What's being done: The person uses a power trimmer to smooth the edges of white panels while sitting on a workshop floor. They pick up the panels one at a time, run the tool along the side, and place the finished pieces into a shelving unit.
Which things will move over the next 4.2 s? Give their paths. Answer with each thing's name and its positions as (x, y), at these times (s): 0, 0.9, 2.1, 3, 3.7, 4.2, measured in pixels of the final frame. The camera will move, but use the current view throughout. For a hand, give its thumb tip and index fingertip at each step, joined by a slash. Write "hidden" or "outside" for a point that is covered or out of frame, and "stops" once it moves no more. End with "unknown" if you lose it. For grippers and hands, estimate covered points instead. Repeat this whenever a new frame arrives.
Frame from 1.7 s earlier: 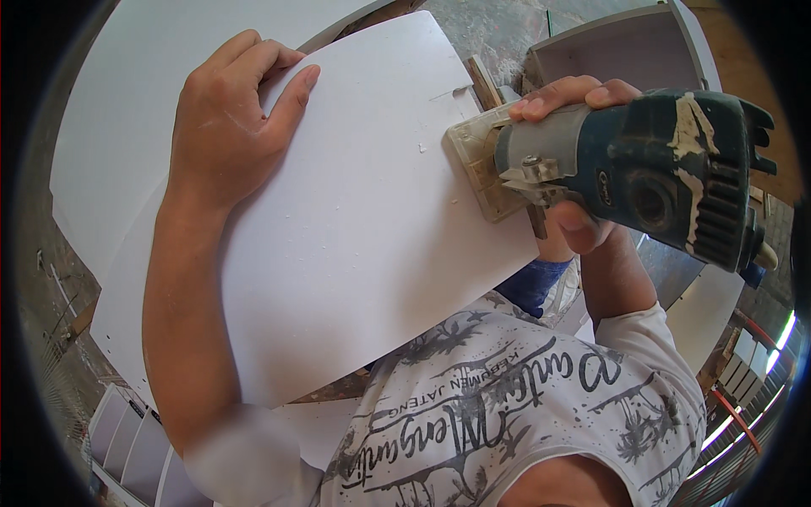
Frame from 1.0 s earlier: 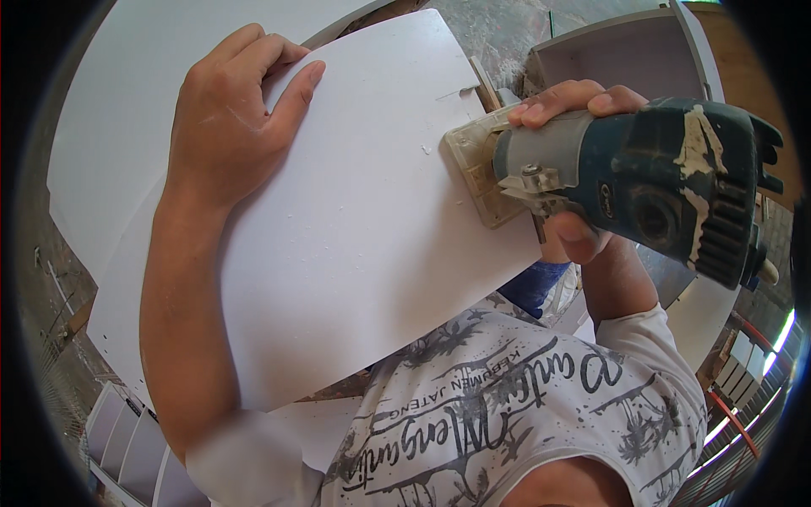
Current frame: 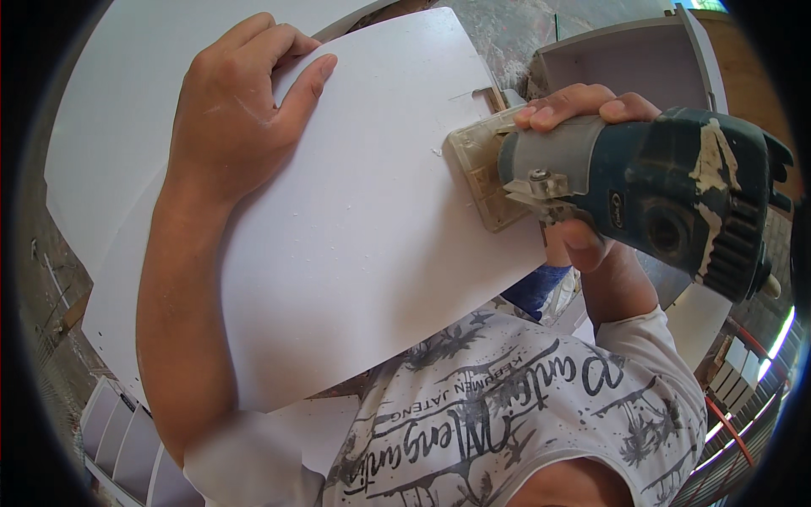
teal power trimmer: (634, 184) (620, 181) (637, 185) (619, 165) (618, 163) (618, 143)
small white notched panel: (367, 215) (411, 229) (423, 245) (534, 326) stops
left hand: (323, 62)/(301, 60) (382, 90)/(363, 82) (405, 103)/(379, 93) (589, 189)/(688, 87) unknown
right hand: (552, 235)/(600, 99) (561, 226)/(603, 107) (603, 248)/(632, 114) (528, 228)/(560, 134) (529, 211)/(531, 164) (544, 192)/(561, 112)

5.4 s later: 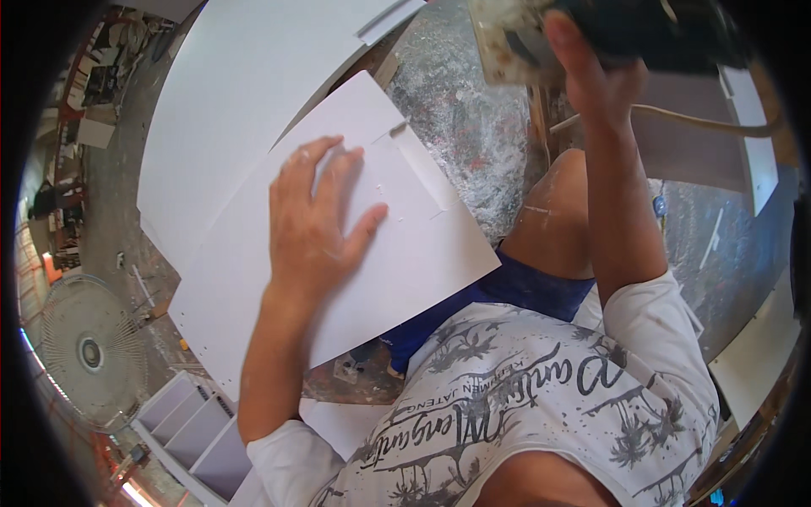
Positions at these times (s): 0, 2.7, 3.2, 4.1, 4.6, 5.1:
teal power trimmer: (615, 32) hidden (539, 25) (564, 25) (568, 14) (556, 23)
small white notched panel: (355, 234) (211, 394) (169, 394) (179, 400) (244, 409) (237, 432)
left hand: (378, 206)/(354, 151) (276, 454)/(266, 466) (206, 450)/(189, 458) (168, 449)/(170, 462) (230, 466)/(241, 471) (246, 239)/(214, 238)

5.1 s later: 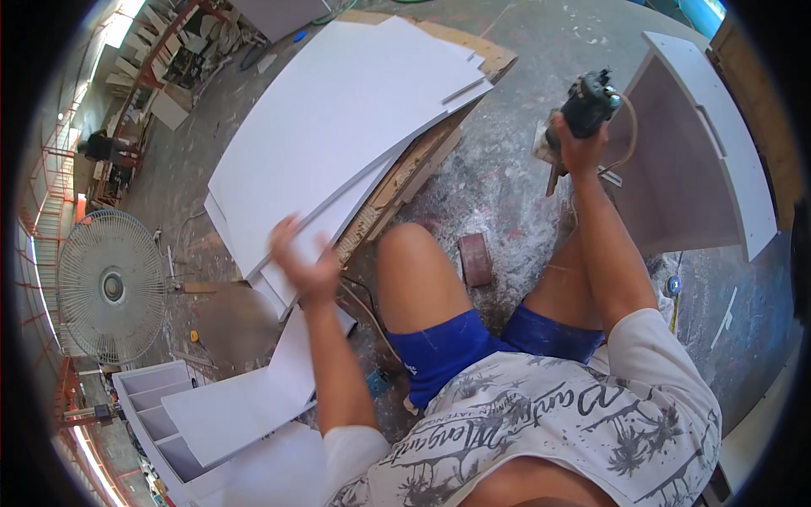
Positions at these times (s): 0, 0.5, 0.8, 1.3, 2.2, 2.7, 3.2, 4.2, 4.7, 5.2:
teal power trimmer: (583, 112) (585, 112) (581, 108) (591, 114) (588, 127) (595, 146) (623, 167) (560, 120) (547, 108) (539, 124)
large white curved panel: (329, 127) (330, 127) (330, 125) (357, 142) (383, 133) (383, 133) (383, 133) (388, 138) (396, 126) (396, 134)
left hand: (314, 238)/(291, 226) (451, 125)/(438, 88) (434, 116)/(434, 89) (424, 174)/(436, 144) (540, 156)/(549, 106) (597, 172)/(606, 108) (587, 164)/(615, 120) (444, 58)/(453, 38) (447, 55)/(454, 36) (440, 61)/(444, 42)
right hand: (559, 114)/(581, 106) (560, 119)/(582, 109) (555, 117)/(578, 109) (561, 121)/(580, 110) (559, 144)/(571, 123) (557, 167)/(563, 139) (552, 169)/(562, 134) (522, 116)/(562, 106) (513, 107)/(554, 99) (513, 118)/(562, 111)

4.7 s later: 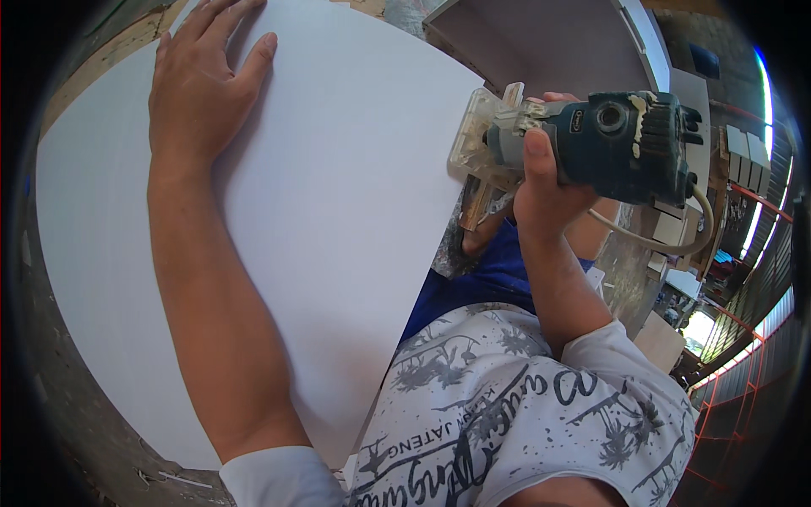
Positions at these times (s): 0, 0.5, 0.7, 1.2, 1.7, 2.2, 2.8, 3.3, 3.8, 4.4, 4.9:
teal power trimmer: (596, 143) (575, 155) (575, 153) (574, 155) (575, 155) (572, 151) (573, 157) (572, 158) (559, 153) (563, 136) (597, 168)
large white curved panel: (272, 209) (284, 220) (288, 220) (294, 222) (304, 215) (297, 213) (295, 226) (292, 231) (287, 227) (289, 197) (282, 183)
left hand: (268, 35)/outside (269, 56)/(254, 16) (270, 61)/(255, 20) (275, 63)/(261, 22) (324, 66)/(317, 27) (452, 169)/(468, 126) (439, 168)/(455, 128) (438, 164)/(454, 127) (429, 165)/(443, 132) (439, 144)/(448, 108) (467, 157)/(480, 137)
right hand: (524, 127)/(572, 101) (515, 136)/(573, 109) (513, 133)/(569, 109) (514, 134)/(572, 112) (518, 135)/(572, 112) (511, 132)/(552, 108) (512, 137)/(546, 112) (513, 137)/(539, 112) (496, 135)/(535, 109) (513, 126)/(565, 96) (558, 220)/(626, 127)

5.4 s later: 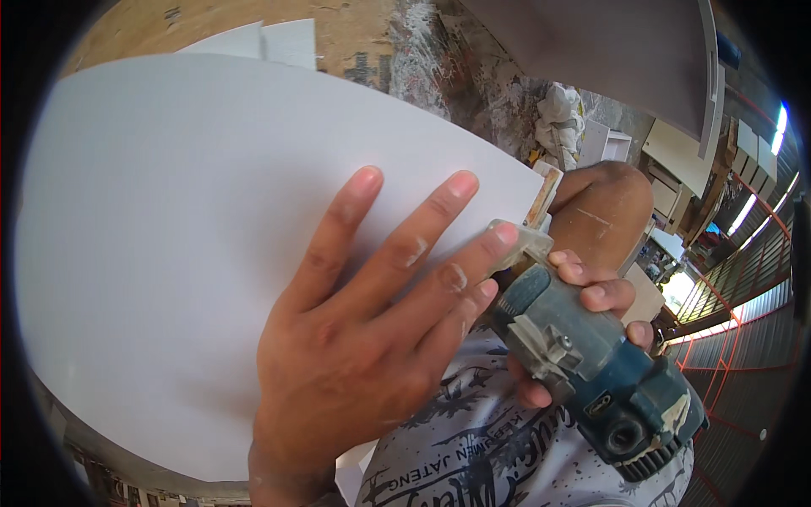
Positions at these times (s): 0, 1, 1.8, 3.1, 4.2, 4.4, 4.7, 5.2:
teal power trimmer: (593, 365) (571, 398) hidden (590, 370) (632, 325) (634, 317) (640, 308) (648, 285)
large white curved panel: (247, 253) (243, 274) (247, 270) (249, 263) (254, 272) (258, 275) stops
left hand: (479, 304)/(482, 293) (452, 343)/(452, 349) (448, 344)/(453, 353) (468, 313)/(470, 309) (474, 280)/(484, 262) (477, 275)/(485, 256) (477, 266)/(492, 242) (464, 256)/(503, 220)
right hand: (521, 400)/(659, 334) (480, 456)/(637, 380) unknown

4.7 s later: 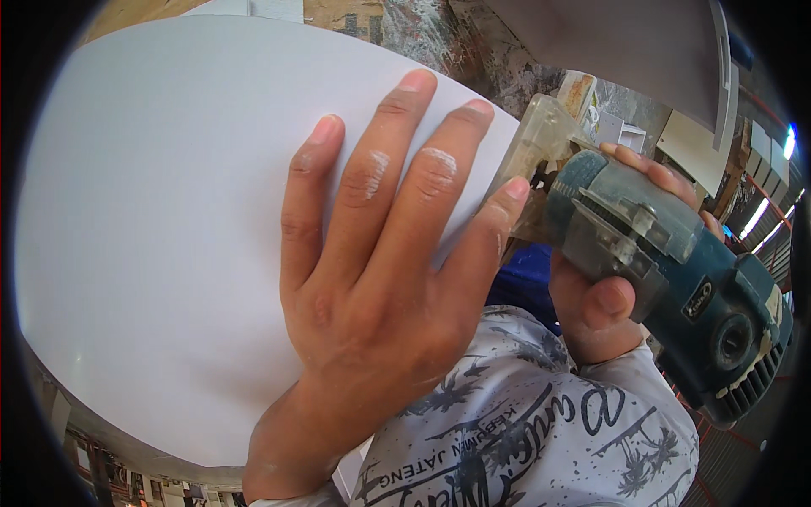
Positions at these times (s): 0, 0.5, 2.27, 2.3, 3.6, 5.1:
teal power trimmer: (661, 269) (668, 243) (773, 208) (768, 199) (677, 90) (649, 1)
large white curved panel: (253, 228) (254, 224) (269, 450) (281, 471) outside outside
left hand: (486, 221)/(501, 195) (471, 210)/(512, 171) (457, 212)/(444, 39) (462, 218)/(445, 40) (520, 253)/(571, 245) outside
right hand: (606, 347)/(710, 216) (617, 299)/(704, 170) unknown

